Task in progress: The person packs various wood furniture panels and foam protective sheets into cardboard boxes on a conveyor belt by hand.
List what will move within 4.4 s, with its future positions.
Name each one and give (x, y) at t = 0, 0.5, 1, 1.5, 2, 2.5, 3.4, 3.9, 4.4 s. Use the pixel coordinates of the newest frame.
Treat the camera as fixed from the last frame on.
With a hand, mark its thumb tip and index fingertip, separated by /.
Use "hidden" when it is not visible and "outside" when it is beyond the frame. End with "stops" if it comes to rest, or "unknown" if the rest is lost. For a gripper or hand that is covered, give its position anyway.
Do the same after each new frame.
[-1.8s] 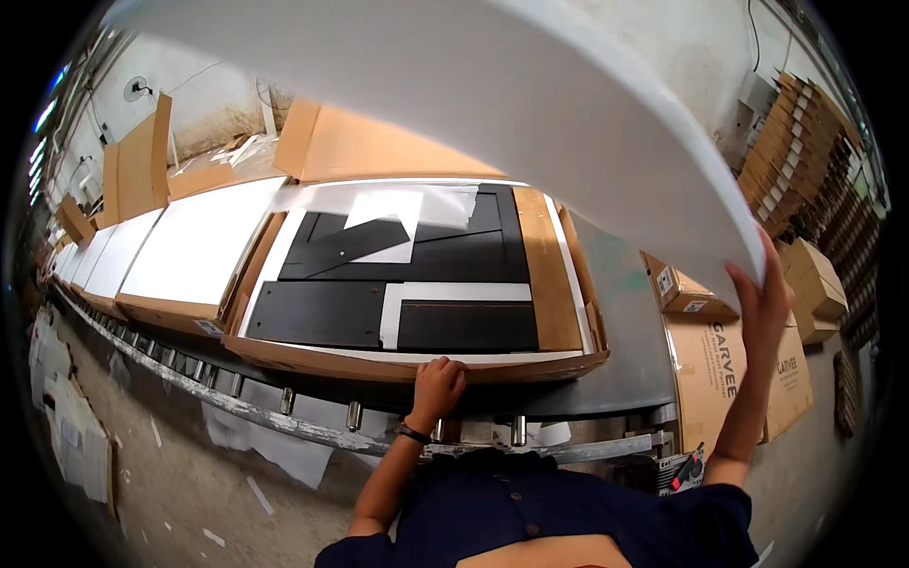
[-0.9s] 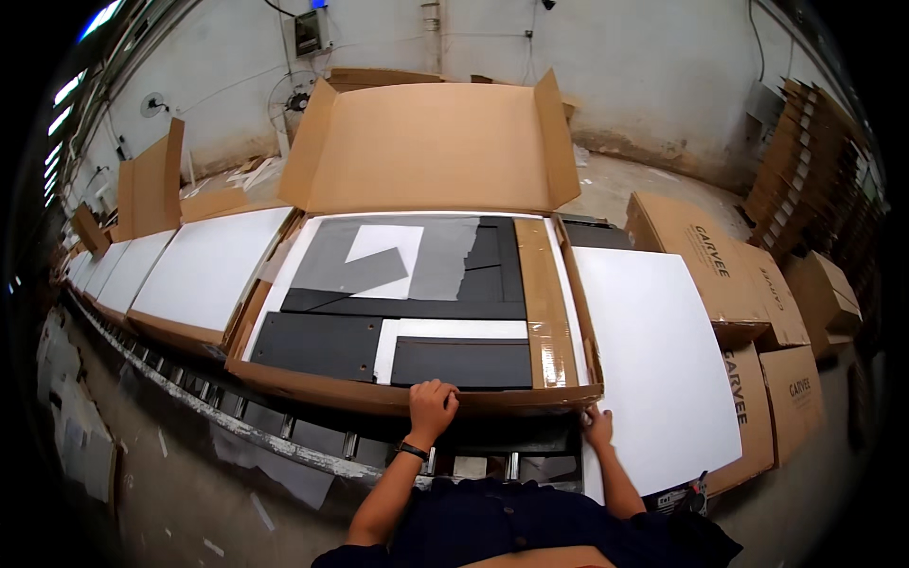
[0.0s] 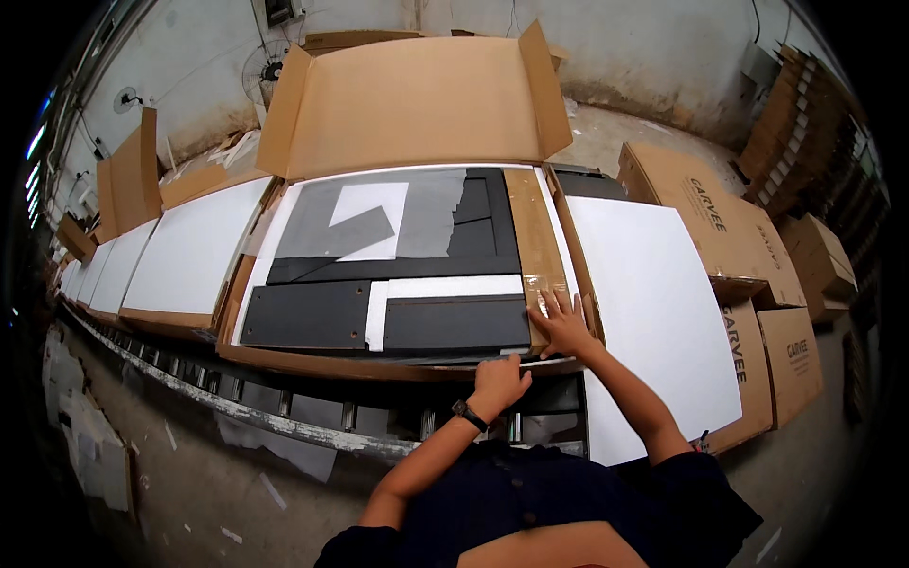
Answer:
long taped cardboard box: (538, 256) (557, 224) (562, 288) (492, 282) (450, 265) stops
square white foam pad: hidden hidden hidden (545, 277) (529, 280) (546, 238) (503, 296) stops
small white foam block: hidden hidden hidden hidden (540, 249) (540, 248) (539, 245) (538, 249) (525, 202)
left hand: (530, 374)/(513, 368) (511, 277)/(521, 290) (554, 315)/(546, 297) (472, 343)/(468, 313) (375, 345)/(377, 340) stops
right hand: (546, 358)/(533, 306) (578, 258)/(613, 233) (607, 314)/(585, 307) (521, 299)/(518, 276) (535, 275)/(549, 270) (546, 243)/(557, 229) (534, 264)/(541, 254) (539, 267)/(531, 249) (537, 226)/(531, 213)

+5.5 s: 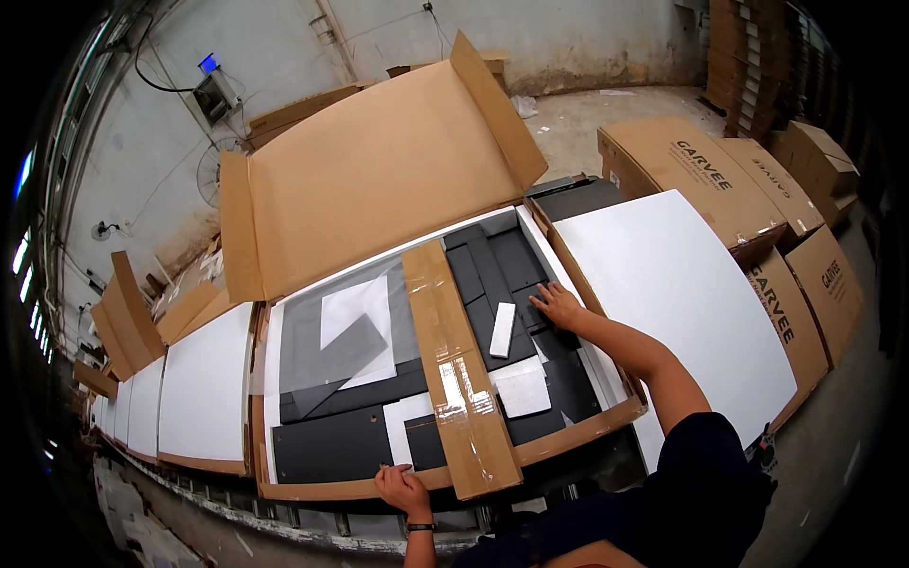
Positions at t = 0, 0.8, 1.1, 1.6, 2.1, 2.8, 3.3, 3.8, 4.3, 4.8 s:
small black wood panel: (535, 308) (543, 306) (546, 309) (545, 313) (552, 304) (555, 302) (572, 443) (608, 481) (544, 545) outside
left hand: (404, 476)/(407, 470) (406, 476)/(408, 472) (407, 477)/(410, 472) (404, 478)/(407, 474) (406, 478)/(409, 474) (407, 472)/(409, 468) (431, 489)/(425, 479) (551, 524)/(557, 512) (519, 556)/(524, 543) outside
right hand: (555, 328)/(532, 296) (547, 324)/(543, 286) (537, 308)/(553, 290) (543, 301)/(556, 290) (544, 289)/(556, 273) (578, 292)/(585, 305) (601, 447)/(601, 447) (632, 475)/(628, 472) (566, 540)/(560, 526) outside

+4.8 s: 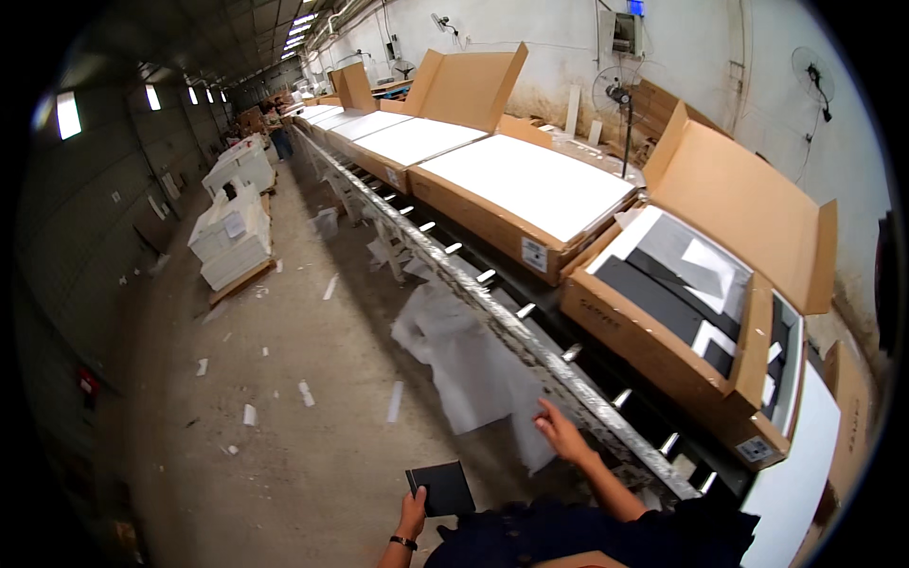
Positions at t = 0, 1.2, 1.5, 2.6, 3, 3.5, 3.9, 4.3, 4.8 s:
small black wood panel: (440, 490) (463, 223) (452, 229) (443, 223) (440, 221) (483, 228) (489, 251) (495, 249) (557, 195)
large white foam sheet: (525, 182) (525, 182) (513, 186) (469, 172) stops
long taped cardboard box: hidden hidden hidden (525, 124) (525, 124) (562, 190) (564, 198) (560, 184) (570, 179)
left hand: (424, 487)/(432, 490) (456, 223)/(455, 215) (454, 230)/(461, 224) (447, 225)/(458, 222) (434, 223)/(436, 213) (478, 224)/(482, 216) (492, 250)/(497, 245) (494, 250)/(497, 243) (545, 181)/(556, 198)
right hand: (539, 423)/(541, 402) (506, 237)/(511, 239) (518, 230)/(527, 229) (455, 178)/(454, 169) (444, 194)/(444, 183) (563, 252)/(573, 244) (541, 270)/(563, 250) (547, 247)/(558, 219) (580, 212)/(585, 223)

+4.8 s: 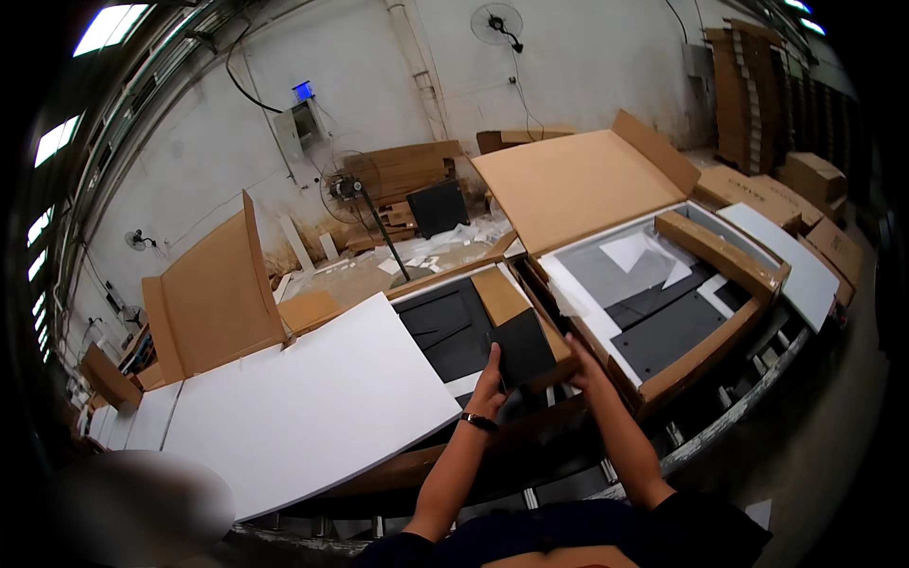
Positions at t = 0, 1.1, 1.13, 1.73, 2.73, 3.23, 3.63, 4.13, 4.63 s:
small black wood panel: (523, 346) (520, 446) (504, 448) (344, 440) (406, 407) (407, 410) (409, 410) (400, 418) (400, 424)
long taped cardboard box: (511, 312) (543, 413) (529, 407) (393, 398) stops
small white foam block: hidden hidden hidden (529, 331) (529, 331) (529, 331) (529, 331) (526, 326) (515, 311)
left hand: (495, 345)/(516, 350) (484, 438)/(526, 434) (475, 437)/(517, 433) (317, 438)/(338, 427) (379, 405)/(394, 400) (379, 407)/(396, 402) (380, 407)/(398, 403) (372, 408)/(392, 404) (369, 415)/(387, 411)
right hand: (566, 337)/(560, 339) (605, 508)/(596, 462) (598, 509)/(588, 461) (465, 484)/(460, 475) (552, 378)/(549, 365) (558, 388)/(559, 381) (555, 392)/(558, 392) (521, 325)/(524, 316) (512, 320)/(514, 317)

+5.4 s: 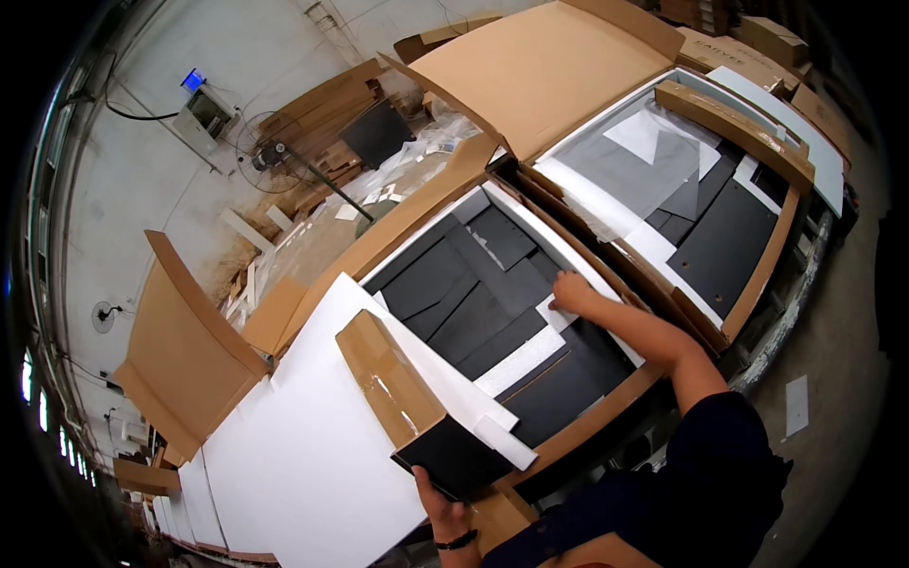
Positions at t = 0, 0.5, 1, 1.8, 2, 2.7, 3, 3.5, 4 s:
small black wood panel: (454, 457) (453, 457) (459, 455) (451, 453) (451, 458) (476, 461) (470, 472) (474, 460) (453, 459)
small black wood panel: (547, 270) (539, 272) (539, 273) (541, 270) (542, 273) (563, 263) (568, 261) (567, 251) (531, 256)
left hand: (412, 467)/(428, 444) (413, 466)/(429, 445) (423, 463)/(434, 444) (412, 463)/(428, 441) (412, 466)/(429, 444) (438, 469)/(448, 447) (433, 475)/(444, 451) (439, 467)/(458, 450) (419, 465)/(436, 446)
right hand: (551, 311)/(562, 292) (554, 295)/(552, 278) (557, 289)/(553, 276) (527, 270)/(542, 277) (524, 278)/(543, 278) (549, 261)/(563, 260) (549, 269)/(571, 264) (559, 251)/(574, 236) (527, 228)/(534, 225)

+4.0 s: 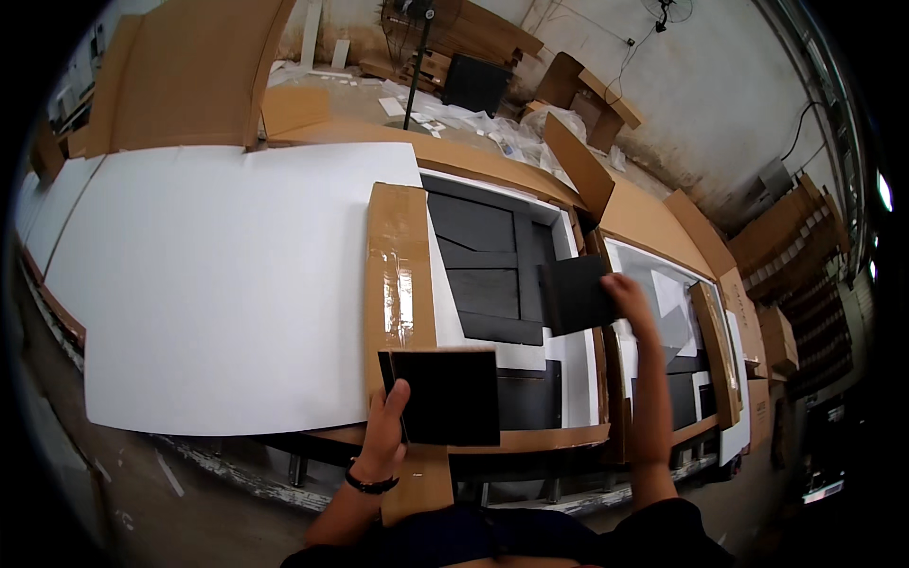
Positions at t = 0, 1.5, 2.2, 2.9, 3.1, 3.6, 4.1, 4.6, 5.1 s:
small black wood panel: (440, 396) (438, 372) (474, 529) (392, 563) outside outside (149, 530) (125, 469) (81, 394)
large white foam sheet: (263, 291) (263, 291) (263, 291) (263, 291) (220, 268) (251, 247) (255, 255) (357, 248) (344, 286)
small black wood panel: (577, 294) (546, 357) (496, 532) (411, 566) outside outside (155, 530) (130, 473) (85, 404)
left hand: (402, 379)/(422, 370) (415, 364)/(423, 350) (467, 549)/(456, 527) outside/(388, 562) outside outside (137, 534)/(150, 525) (119, 469)/(128, 463) (73, 392)/(84, 392)
right hand: (603, 278)/(601, 280) (530, 403)/(548, 326) (438, 391)/(431, 366) (539, 402)/(531, 389) (242, 474)/(225, 450) (195, 397)/(172, 363) (212, 397)/(185, 370) (370, 403)/(384, 377) (170, 305)/(171, 274)

